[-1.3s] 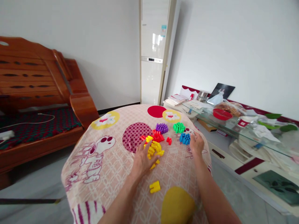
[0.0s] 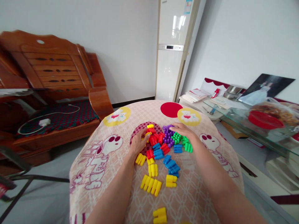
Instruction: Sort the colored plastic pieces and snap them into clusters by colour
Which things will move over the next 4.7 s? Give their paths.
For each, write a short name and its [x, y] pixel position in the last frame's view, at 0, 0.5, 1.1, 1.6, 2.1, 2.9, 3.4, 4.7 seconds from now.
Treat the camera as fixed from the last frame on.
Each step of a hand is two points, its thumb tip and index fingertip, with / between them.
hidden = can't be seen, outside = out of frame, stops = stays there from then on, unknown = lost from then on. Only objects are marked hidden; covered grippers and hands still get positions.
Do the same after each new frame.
yellow plastic piece cluster: [151, 174] [151, 174] [140, 186] hidden hidden hidden hidden hidden
red plastic piece cluster: [155, 141] [150, 147] [151, 148] [152, 142] hidden hidden hidden hidden
blue plastic piece cluster: [171, 164] [170, 173] [180, 169] [180, 169] [180, 169] [186, 167] [168, 174] [158, 166]
green plastic piece cluster: [181, 141] [183, 148] [183, 148] [181, 153] [168, 151] hidden hidden hidden
purple plastic piece cluster: [168, 135] [159, 146] [160, 149] [170, 138] [161, 139] hidden hidden hidden
left hand: [149, 134]/[148, 129] [147, 132]/[149, 130] [146, 131]/[149, 132] [149, 136]/[148, 131] [149, 144]/[148, 137] [186, 170]/[187, 150] [144, 149]/[150, 138] [146, 134]/[147, 123]
right hand: [170, 129]/[169, 126] [161, 166]/[151, 157] [150, 204]/[145, 195] [174, 133]/[174, 130] [167, 143]/[168, 137] [191, 155]/[188, 152] [165, 150]/[161, 141] [151, 174]/[156, 150]

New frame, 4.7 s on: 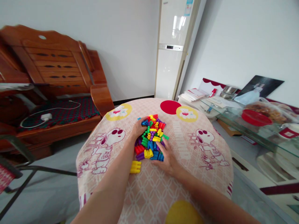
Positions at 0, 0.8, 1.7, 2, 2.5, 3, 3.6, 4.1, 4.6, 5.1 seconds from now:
red plastic piece: hidden [162, 126] [163, 130] [164, 130] [198, 123] [201, 126] stops
left hand: [146, 128]/[147, 118] [140, 120]/[139, 117] [153, 123]/[156, 120] [153, 126]/[155, 122] [153, 125]/[154, 121] [152, 125]/[154, 122] [144, 121]/[146, 116] [146, 123]/[148, 122] [147, 121]/[149, 123] [148, 123]/[150, 118]
right hand: [151, 162]/[156, 142] [169, 125]/[168, 121] [166, 129]/[163, 129] [163, 132]/[161, 130] [196, 125]/[195, 123] [199, 126]/[199, 121] [176, 129]/[173, 126] [176, 129]/[173, 126] [176, 128]/[172, 126] [172, 128]/[169, 128]

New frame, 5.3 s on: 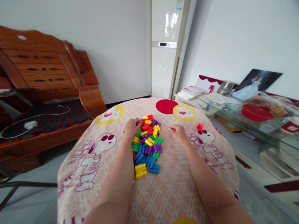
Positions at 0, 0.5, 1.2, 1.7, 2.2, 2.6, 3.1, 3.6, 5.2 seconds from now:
red plastic piece: [138, 123] [158, 124] [180, 127] [197, 125] [197, 126] [197, 127] [197, 127] [197, 127] hidden
red plastic piece: [150, 117] [150, 117] [150, 117] [150, 117] [150, 117] [150, 117] [161, 124] [168, 133] hidden
left hand: [139, 124]/[141, 122] [158, 126]/[159, 122] [162, 129]/[166, 122] [158, 124]/[159, 120] [151, 123]/[153, 119] [148, 118]/[150, 114] [158, 123]/[162, 120] [164, 132]/[167, 127] [149, 131]/[151, 126]
right hand: [169, 130]/[166, 129] [168, 125]/[164, 124] [183, 126]/[182, 127] [200, 126]/[199, 126] [192, 122]/[191, 123] [180, 128]/[179, 130] [174, 127]/[173, 127] [172, 133]/[171, 132] [189, 120]/[188, 124]

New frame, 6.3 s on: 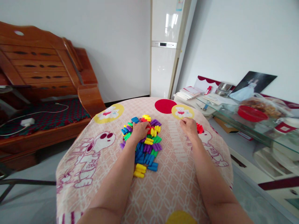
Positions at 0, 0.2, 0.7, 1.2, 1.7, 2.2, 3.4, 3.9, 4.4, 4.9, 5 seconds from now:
red plastic piece: [149, 128] [154, 125] [164, 127] [200, 131] [198, 131] hidden hidden hidden hidden hidden hidden
red plastic piece: hidden hidden hidden [148, 131] [148, 131] [151, 132] [192, 125] [193, 126] [192, 127] hidden hidden
left hand: [148, 128]/[150, 128] [152, 126]/[154, 125] [158, 128]/[160, 127] [144, 132]/[146, 131] [144, 132]/[148, 133] [147, 134]/[148, 131] [159, 129]/[160, 128] [157, 128]/[158, 127] [144, 124]/[147, 121] [147, 127]/[148, 124] [146, 126]/[147, 125]
right hand: [180, 121]/[180, 126] [172, 125]/[171, 126] [169, 128]/[169, 130] [204, 130]/[203, 130] [200, 129]/[202, 129] [178, 124]/[178, 126] [192, 127]/[191, 128] [194, 128]/[193, 127] [173, 128]/[172, 127] [169, 131]/[168, 130] [169, 131]/[167, 130]

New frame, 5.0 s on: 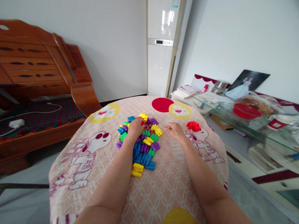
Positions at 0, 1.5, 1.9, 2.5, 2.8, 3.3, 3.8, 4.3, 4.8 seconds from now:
red plastic piece: [143, 123] [166, 132] [190, 126] [190, 127] hidden hidden hidden hidden hidden
red plastic piece: hidden [141, 119] [141, 119] [141, 119] [141, 119] [146, 124] [151, 129] [165, 131] [190, 126]
left hand: [143, 125]/[144, 124] [165, 133]/[173, 122] [158, 126]/[161, 118] [136, 119]/[137, 113] [142, 124]/[143, 117] [142, 120]/[143, 115] [147, 127]/[150, 127] [159, 127]/[161, 125] [147, 121]/[149, 120]
right hand: [166, 129]/[164, 129] [167, 128]/[168, 130] [193, 128]/[192, 128] [190, 124]/[190, 126] [168, 130]/[168, 133] [168, 131]/[168, 134] [163, 128]/[162, 130] [166, 133]/[162, 131] [190, 122]/[190, 123]

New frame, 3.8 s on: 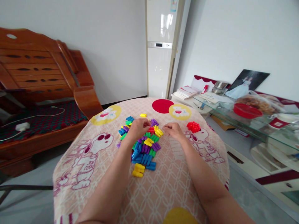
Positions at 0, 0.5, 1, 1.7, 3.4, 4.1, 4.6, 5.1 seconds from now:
red plastic piece: [151, 129] [164, 132] [189, 126] [187, 122] hidden hidden hidden hidden
red plastic piece: hidden hidden hidden [132, 125] hidden [200, 130] hidden hidden
left hand: [147, 128]/[150, 127] [158, 128]/[160, 126] [147, 122]/[149, 121] [135, 128]/[134, 127] [158, 126]/[159, 125] [152, 123]/[152, 122] [133, 116]/[132, 114] [122, 113]/[123, 111]
right hand: [163, 128]/[162, 130] [166, 133]/[162, 132] [190, 122]/[190, 123] [185, 122]/[187, 122] unknown

